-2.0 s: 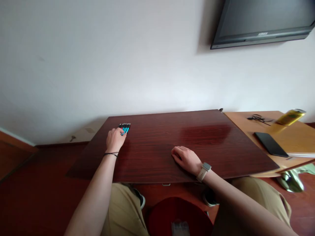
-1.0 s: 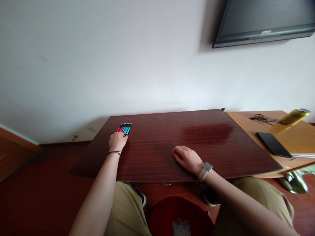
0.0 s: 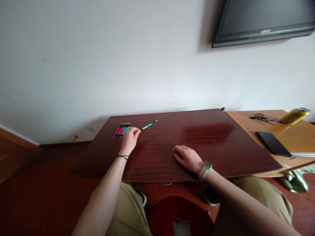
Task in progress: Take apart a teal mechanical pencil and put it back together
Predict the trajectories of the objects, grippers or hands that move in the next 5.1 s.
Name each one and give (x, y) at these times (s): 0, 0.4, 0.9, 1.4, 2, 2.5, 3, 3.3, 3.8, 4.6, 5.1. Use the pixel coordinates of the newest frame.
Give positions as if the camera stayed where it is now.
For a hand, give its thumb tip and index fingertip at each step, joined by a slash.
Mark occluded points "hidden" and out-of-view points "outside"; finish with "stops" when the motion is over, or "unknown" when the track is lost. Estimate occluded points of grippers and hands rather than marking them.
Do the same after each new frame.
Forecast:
teal mechanical pencil barrel: (148, 126) (171, 137) stops
left hand: (139, 131)/(139, 133) (160, 139)/(159, 140) (160, 140)/(159, 140) (161, 138)/(161, 138) (162, 138)/(161, 137) (160, 137)/(160, 137) (160, 136)/(159, 142) (161, 139)/(161, 137) (160, 137)/(160, 140) (160, 136)/(158, 145) (159, 136)/(160, 142)
right hand: (175, 154)/(175, 156) (183, 139)/(182, 132) (182, 140)/(182, 135) (183, 135)/(184, 142) (183, 136)/(183, 140) (181, 138)/(181, 138) stops

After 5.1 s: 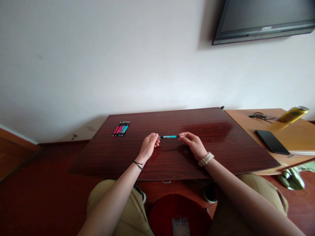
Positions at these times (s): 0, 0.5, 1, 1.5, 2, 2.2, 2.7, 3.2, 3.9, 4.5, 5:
small metal pencil cap: hidden hidden (158, 137) (146, 136) (147, 136) (147, 136) (149, 136) hidden hidden hidden hidden
left hand: (158, 135)/(159, 140) (159, 137)/(159, 140) (158, 135)/(158, 141) (143, 136)/(145, 136) (145, 138)/(147, 139) (146, 138)/(148, 139) (146, 137)/(149, 137) (145, 137)/(149, 138) (146, 137)/(149, 135) (160, 140)/(161, 139) (160, 139)/(161, 139)

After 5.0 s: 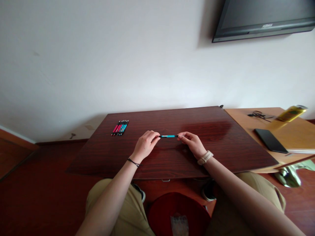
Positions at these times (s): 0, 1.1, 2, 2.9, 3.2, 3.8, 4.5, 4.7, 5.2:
teal mechanical pencil barrel: (168, 136) (168, 136) (168, 136) (167, 136) (167, 136) (167, 136) (164, 134) (159, 133) (151, 129)
left hand: (159, 138)/(160, 138) (159, 137)/(160, 138) (160, 138)/(161, 138) (161, 140)/(162, 135) (160, 138)/(161, 139) (160, 136)/(159, 141) (157, 135)/(157, 138) (154, 132)/(153, 134) (144, 128)/(145, 130)

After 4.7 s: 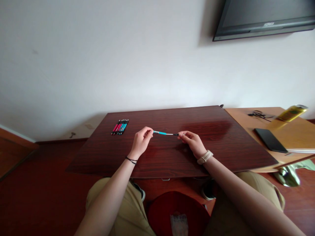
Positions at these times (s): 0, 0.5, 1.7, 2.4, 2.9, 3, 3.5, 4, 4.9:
teal mechanical pencil barrel: (159, 132) (151, 128) (161, 135) (163, 137) (158, 134) (159, 135) (166, 138) stops
black pencil grip with lead tube: (176, 134) (177, 133) (190, 138) stops
left hand: (153, 131)/(153, 134) (144, 127)/(145, 129) (155, 133)/(156, 134) (158, 135)/(158, 136) (157, 136)/(158, 134) (158, 137)/(159, 136) (164, 144)/(165, 142) (166, 146)/(169, 145) (171, 146)/(171, 147)
right hand: (180, 134)/(178, 135) (182, 133)/(181, 134) (179, 135)/(170, 140) (178, 135)/(170, 140) (177, 140)/(174, 138) (176, 140)/(174, 139) (176, 140)/(174, 138) (176, 141)/(174, 139) (174, 144)/(174, 144)

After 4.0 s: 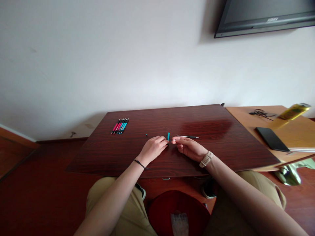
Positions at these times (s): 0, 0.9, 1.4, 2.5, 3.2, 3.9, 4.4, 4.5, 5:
small white pencil eraser: hidden (171, 145) (160, 136) hidden hidden (152, 135) hidden hidden hidden
small white-tipped pencil insert: hidden hidden hidden hidden hidden (172, 145) (156, 134) stops
left hand: (166, 146)/(169, 145) (171, 145)/(171, 146) (158, 137)/(159, 138) (149, 134)/(152, 136) (152, 135)/(155, 131) (171, 146)/(173, 146) (154, 134)/(156, 135) (151, 132)/(153, 134) (154, 134)/(156, 136)
right hand: (176, 140)/(174, 138) (174, 144)/(174, 143) (175, 143)/(174, 142) (175, 143)/(175, 142) (175, 143)/(174, 142) (172, 145)/(169, 143) stops

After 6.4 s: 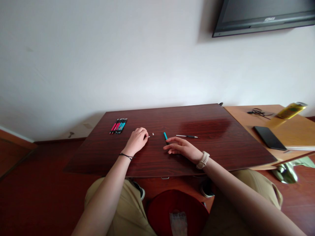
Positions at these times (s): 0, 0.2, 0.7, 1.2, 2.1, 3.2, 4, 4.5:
left hand: (147, 136)/(147, 138) (146, 135)/(148, 137) (148, 141)/(148, 140) (150, 140)/(149, 142) (148, 136)/(151, 137) (149, 135)/(152, 134) (150, 133)/(151, 128) (161, 139)/(162, 135)

